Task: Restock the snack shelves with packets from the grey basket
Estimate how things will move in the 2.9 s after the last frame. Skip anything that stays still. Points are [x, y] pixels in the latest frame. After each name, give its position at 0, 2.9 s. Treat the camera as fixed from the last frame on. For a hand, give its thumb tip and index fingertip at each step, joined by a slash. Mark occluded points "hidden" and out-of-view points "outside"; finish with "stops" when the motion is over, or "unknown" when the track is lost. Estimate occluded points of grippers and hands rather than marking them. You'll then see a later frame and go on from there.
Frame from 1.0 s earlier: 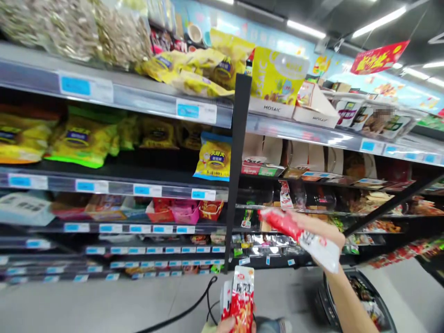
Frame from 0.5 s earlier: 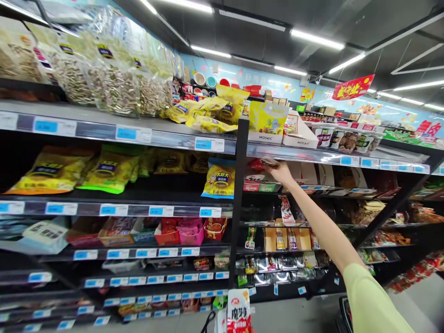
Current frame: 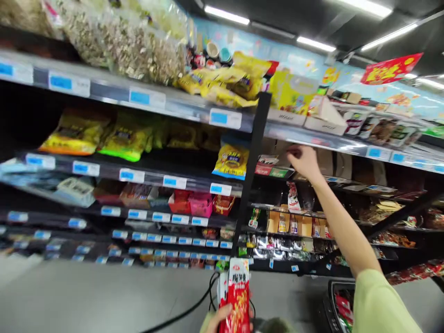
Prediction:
red and white konjac snack packets: [236, 296] [234, 307]
right hand: [286, 156]/[282, 152] [263, 163]/[258, 156]

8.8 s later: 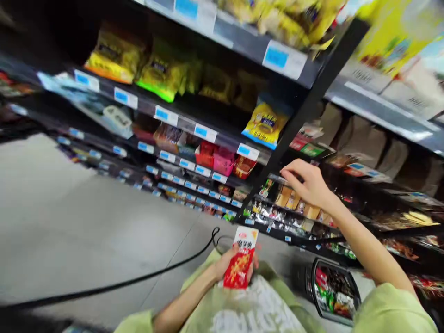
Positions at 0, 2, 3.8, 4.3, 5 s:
thick stack of red and white konjac snack packets: hidden hidden hidden [398, 300] [325, 282]
left hand: [236, 244]/[257, 252] [247, 262]/[260, 256] unknown
right hand: [282, 174]/[278, 175] [341, 183]/[338, 175] outside [368, 321]/[359, 320] [316, 286]/[314, 287]

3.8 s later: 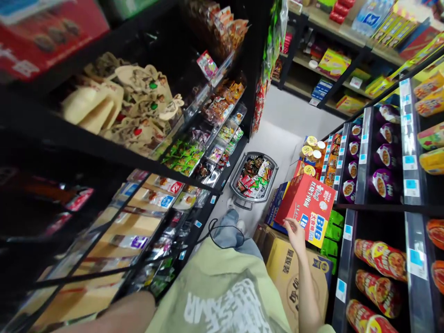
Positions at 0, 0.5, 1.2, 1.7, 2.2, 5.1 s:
thick stack of red and white konjac snack packets: hidden [257, 160] [249, 179] [249, 181] [247, 178] [131, 332]
right hand: [286, 220]/[285, 220] [266, 193]/[265, 196] [250, 187]/[252, 187] [246, 188]/[247, 188] [247, 185]/[246, 187] [200, 241]/[209, 226]

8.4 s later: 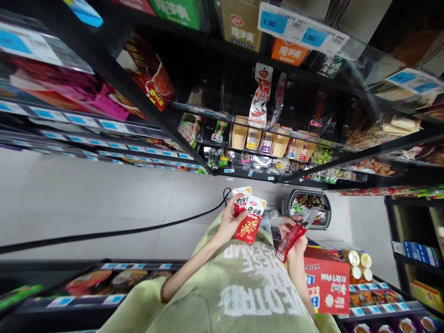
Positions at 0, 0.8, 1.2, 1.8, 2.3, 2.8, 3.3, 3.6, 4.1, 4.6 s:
thick stack of red and white konjac snack packets: [248, 216] [258, 223] [254, 214] [261, 183] [267, 183] [260, 189] [255, 197] [261, 194] [248, 200] [254, 202]
left hand: [249, 210]/[243, 196] [249, 207]/[251, 202] [262, 207]/[257, 193] [273, 185]/[257, 172] [286, 208]/[281, 173] [270, 193]/[270, 161] [259, 211]/[258, 176] [263, 206]/[261, 162] [229, 213]/[230, 186] [244, 210]/[259, 195]
right hand: [297, 223]/[291, 220] [270, 219]/[272, 213] [254, 212]/[258, 194] [288, 182]/[273, 179] [275, 188]/[276, 176] [269, 190]/[266, 186] [261, 195]/[261, 193] [267, 194]/[266, 189] [246, 204]/[252, 200] [254, 201]/[257, 200]

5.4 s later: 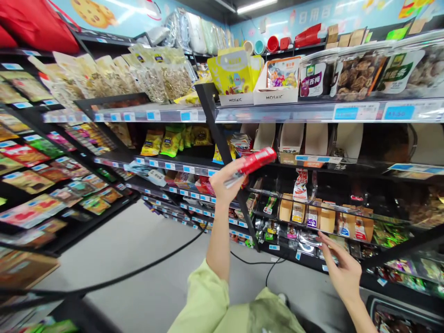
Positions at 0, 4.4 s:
left hand: [247, 173]/[245, 165] outside
right hand: [322, 248]/[320, 238] outside

